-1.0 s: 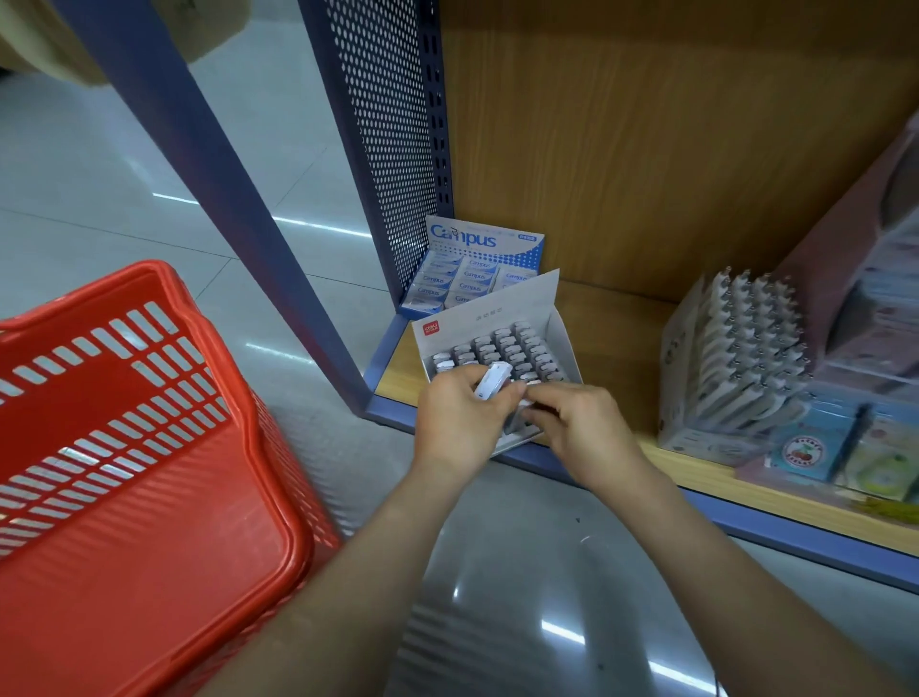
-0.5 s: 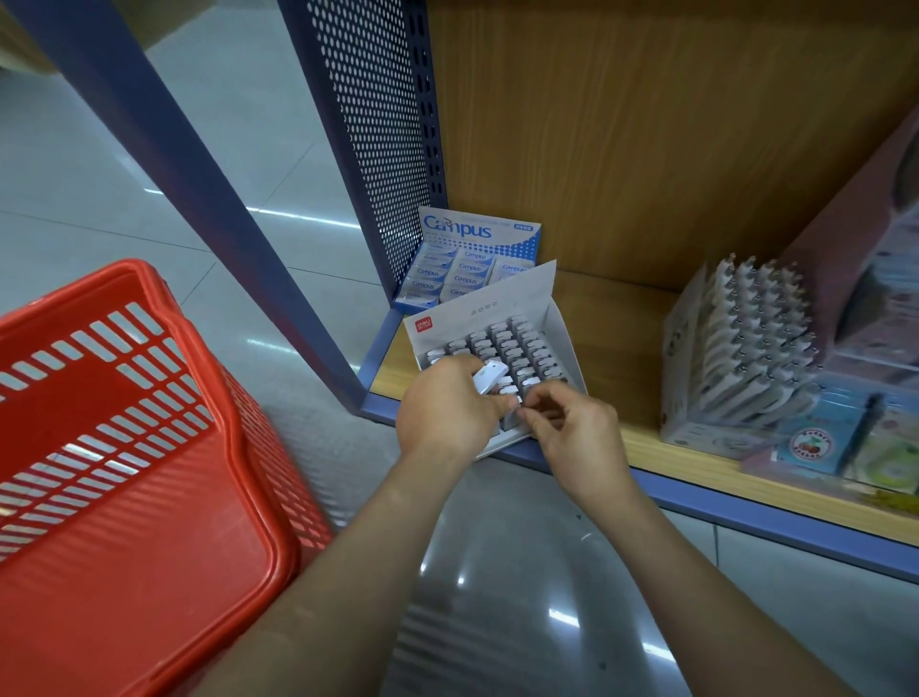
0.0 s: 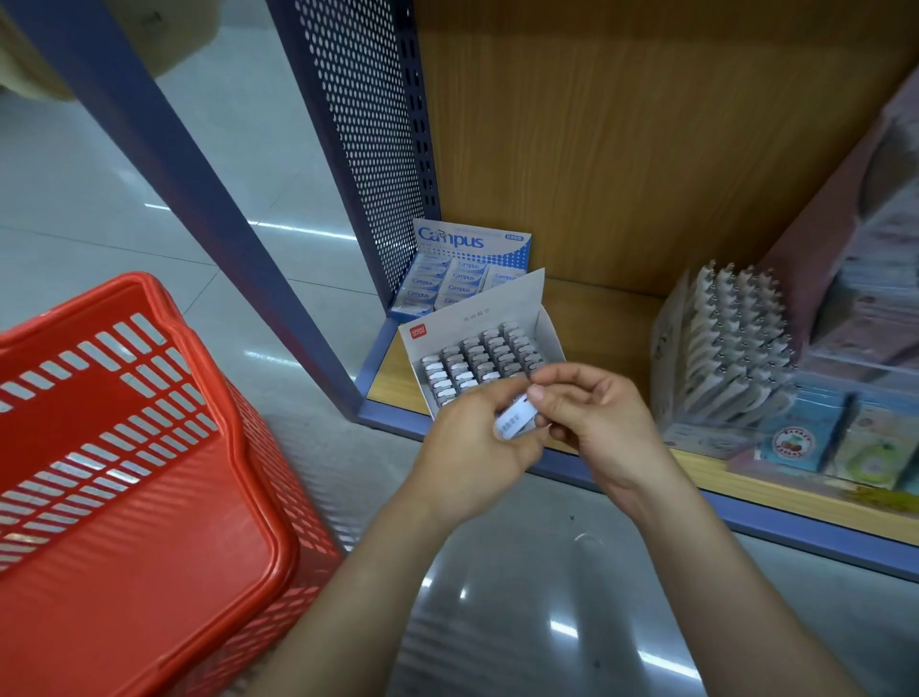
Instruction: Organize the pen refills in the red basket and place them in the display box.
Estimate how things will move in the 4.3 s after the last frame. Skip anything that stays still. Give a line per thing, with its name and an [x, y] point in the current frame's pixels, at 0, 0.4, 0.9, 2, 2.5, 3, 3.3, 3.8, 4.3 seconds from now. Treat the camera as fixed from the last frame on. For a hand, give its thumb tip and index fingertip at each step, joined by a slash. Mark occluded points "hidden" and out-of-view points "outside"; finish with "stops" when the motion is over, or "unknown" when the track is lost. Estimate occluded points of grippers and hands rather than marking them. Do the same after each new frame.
white display box of pen refills: [482, 362] [482, 362] [482, 362] [482, 371] [481, 372] [574, 356] [591, 350] [595, 346] [596, 323]
small white pen refill case: [517, 415] [548, 389] [552, 393] hidden hidden hidden hidden hidden hidden
left hand: [541, 425]/[548, 399] [528, 409]/[542, 395] [474, 424]/[475, 404] [461, 424]/[468, 412] [418, 416]/[441, 400] [510, 377]/[514, 356] [523, 379]/[534, 351] [511, 367]/[520, 322] [534, 369]/[532, 323]
right hand: [527, 394]/[531, 381] [578, 385]/[556, 362] [555, 394]/[549, 383] [536, 401]/[527, 390] [518, 419]/[509, 370] [578, 399]/[595, 363] [588, 404]/[612, 360] [566, 389]/[539, 361] [578, 398]/[584, 339]

